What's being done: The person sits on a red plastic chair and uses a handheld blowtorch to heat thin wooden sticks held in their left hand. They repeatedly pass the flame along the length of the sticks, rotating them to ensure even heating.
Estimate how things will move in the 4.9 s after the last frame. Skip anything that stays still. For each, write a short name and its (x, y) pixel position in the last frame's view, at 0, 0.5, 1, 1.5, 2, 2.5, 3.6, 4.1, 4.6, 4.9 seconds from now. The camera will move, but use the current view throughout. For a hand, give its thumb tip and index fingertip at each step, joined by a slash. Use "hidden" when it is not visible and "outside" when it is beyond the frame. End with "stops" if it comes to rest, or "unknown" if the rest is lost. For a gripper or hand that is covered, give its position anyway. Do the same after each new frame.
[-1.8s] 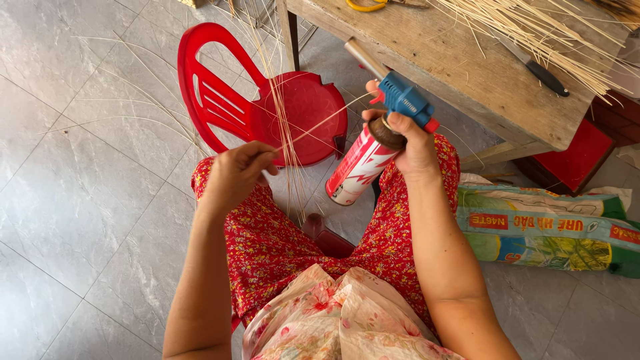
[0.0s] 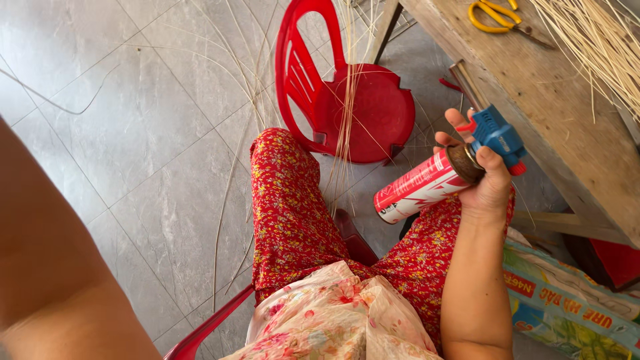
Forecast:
blue blowtorch on red and white gas canister: (458, 165) (455, 154) (466, 136) (469, 135) (467, 132) (470, 135) (475, 145) (475, 153) (466, 166) (456, 176)
long thin wooden stick: hidden hidden hidden hidden hidden hidden (336, 121) (344, 114) (360, 108) (408, 132)
left hand: outside (213, 115)/(214, 112) (248, 71)/(247, 58) (336, 142)/(331, 138) (328, 139)/(322, 138) (336, 133)/(330, 134) (331, 130)/(337, 133) (336, 132)/(336, 126) (357, 136)/(360, 123) (392, 159)/(400, 149)
right hand: (483, 151)/(474, 115) (480, 138)/(473, 106) (492, 117)/(492, 90) (490, 118)/(493, 93) (486, 116)/(486, 96) (490, 118)/(488, 96) (495, 131)/(495, 109) (494, 135)/(494, 117) (481, 151)/(480, 123) (470, 163)/(457, 129)

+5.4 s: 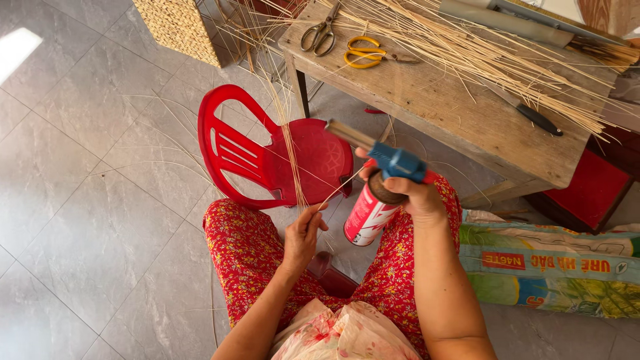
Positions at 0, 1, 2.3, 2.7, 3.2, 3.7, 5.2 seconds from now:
blue blowtorch on red and white gas canister: (385, 189) (440, 179) (359, 191) (360, 191) (391, 182) (381, 191) (363, 192)
long thin wooden stick: (342, 186) hidden (330, 175) (319, 180) (282, 160) (288, 158) (328, 165)
right hand: (390, 184)/(370, 154) (460, 172)/(450, 128) (356, 180)/(349, 157) (356, 182)/(351, 158) (393, 171)/(387, 143) (379, 180)/(372, 160) (359, 185)/(351, 167)

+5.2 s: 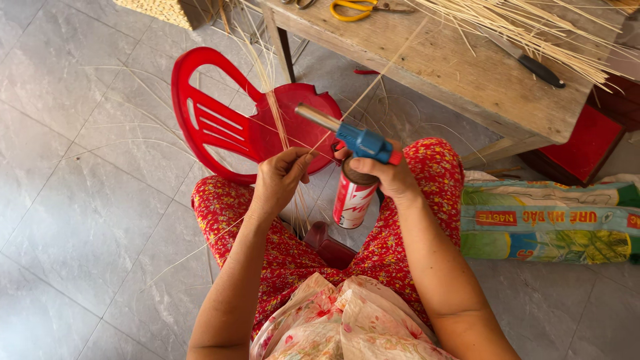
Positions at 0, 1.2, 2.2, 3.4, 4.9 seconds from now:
blue blowtorch on red and white gas canister: (360, 170) (359, 170) (345, 172) (368, 163) (372, 165)
long thin wooden stick: (320, 142) (273, 134) (314, 155) (272, 134) (275, 138)
left hand: (309, 157)/(312, 155) (262, 154)/(269, 152) (307, 170)/(311, 168) (260, 154)/(266, 151) (266, 157)/(273, 155)
right hand: (356, 163)/(345, 144) (357, 161)/(345, 136) (343, 161)/(330, 137) (365, 148)/(358, 126) (371, 155)/(362, 132)

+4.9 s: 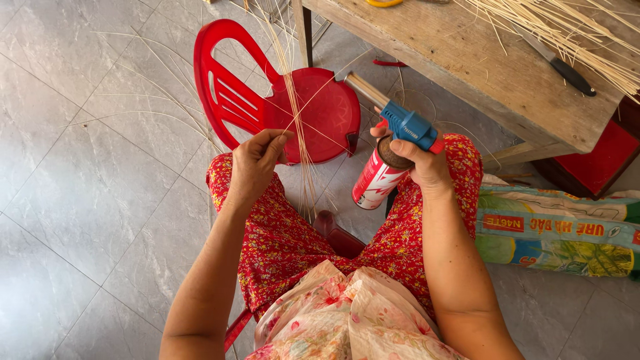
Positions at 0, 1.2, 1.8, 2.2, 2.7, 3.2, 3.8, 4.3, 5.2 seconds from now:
blue blowtorch on red and white gas canister: (394, 154) (370, 161) (392, 149) (370, 166) (372, 163) (398, 140) (455, 133) (406, 184) (408, 170)
long thin wooden stick: (296, 117) (334, 140) (285, 125) (293, 120) (302, 123) (340, 139) (322, 124) stops
left hand: (285, 136)/(291, 135) (322, 156)/(328, 152) (276, 146)/(285, 145) (285, 140)/(294, 137) (296, 144)/(302, 141) (321, 161)/(329, 155) (301, 147)/(307, 146) stops
right hand: (395, 144)/(386, 120) (368, 151)/(359, 131) (394, 140)/(388, 112) (365, 159)/(356, 135) (371, 156)/(360, 132) (396, 134)/(390, 108) (468, 116)/(470, 80) (407, 172)/(405, 144) (413, 154)/(411, 130)

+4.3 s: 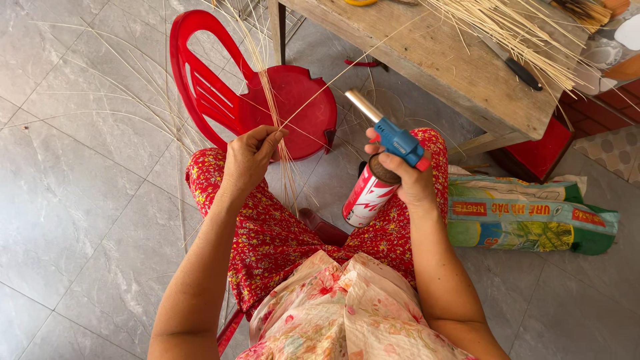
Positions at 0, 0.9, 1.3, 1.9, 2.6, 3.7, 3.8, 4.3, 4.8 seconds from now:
blue blowtorch on red and white gas canister: (384, 169) (386, 156) (371, 156) (361, 127) (361, 143) (347, 123) (353, 113) (356, 145) (364, 142)
long thin wooden stick: (298, 110) (303, 111) (307, 113) (290, 114) (276, 94) (306, 107) (303, 104) (291, 77) (301, 64)
left hand: (281, 134)/(284, 133) (283, 135)/(287, 133) (289, 135)/(294, 133) (257, 139)/(264, 136) (240, 131)/(246, 128) (272, 137)/(279, 131) (259, 140)/(265, 136) (235, 134)/(241, 131) (235, 134)/(243, 132)
right hand: (385, 156)/(381, 131) (390, 139)/(387, 117) (374, 143)/(367, 117) (363, 113)/(358, 86) (361, 132)/(357, 104) (346, 109)/(341, 76) (354, 98)/(351, 65) (356, 135)/(350, 103) (361, 129)/(359, 103)

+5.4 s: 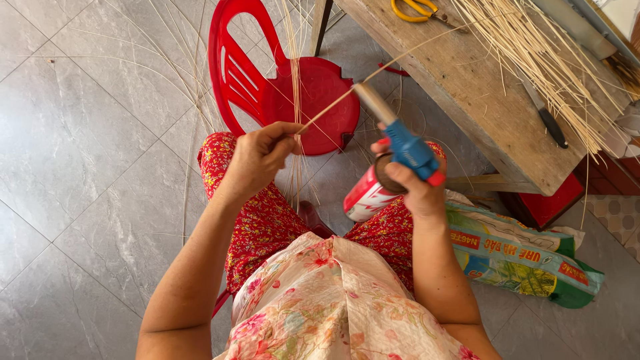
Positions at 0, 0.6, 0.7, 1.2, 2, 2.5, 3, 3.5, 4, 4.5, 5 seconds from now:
blue blowtorch on red and white gas canister: (389, 174) (380, 160) (383, 169) (390, 175) (408, 157) (360, 159) (392, 152) (395, 146) (396, 131) (391, 121) (401, 120)
long thin wooden stick: (375, 73) (396, 74) (394, 70) (397, 64) (439, 77) (425, 99) hidden hidden hidden hidden hidden
left hand: (292, 137)/(302, 130) (308, 135)/(314, 135) (302, 131)/(309, 131) (294, 126)/(301, 129) (289, 146)/(294, 149) (322, 153)/(329, 145) (7, 93)/(12, 75) (201, 181)/(200, 181) (258, 102)/(259, 90) (332, 149)/(320, 134) (321, 113)/(321, 111)
right hand: (392, 165)/(392, 133) (382, 150)/(377, 123) (385, 162)/(380, 132) (390, 166)/(387, 138) (420, 145)/(422, 113) (362, 150)/(358, 122) (400, 140)/(405, 99) (403, 132)/(406, 104) (404, 117)/(406, 98) (396, 110)/(397, 97) (409, 107)/(412, 91)

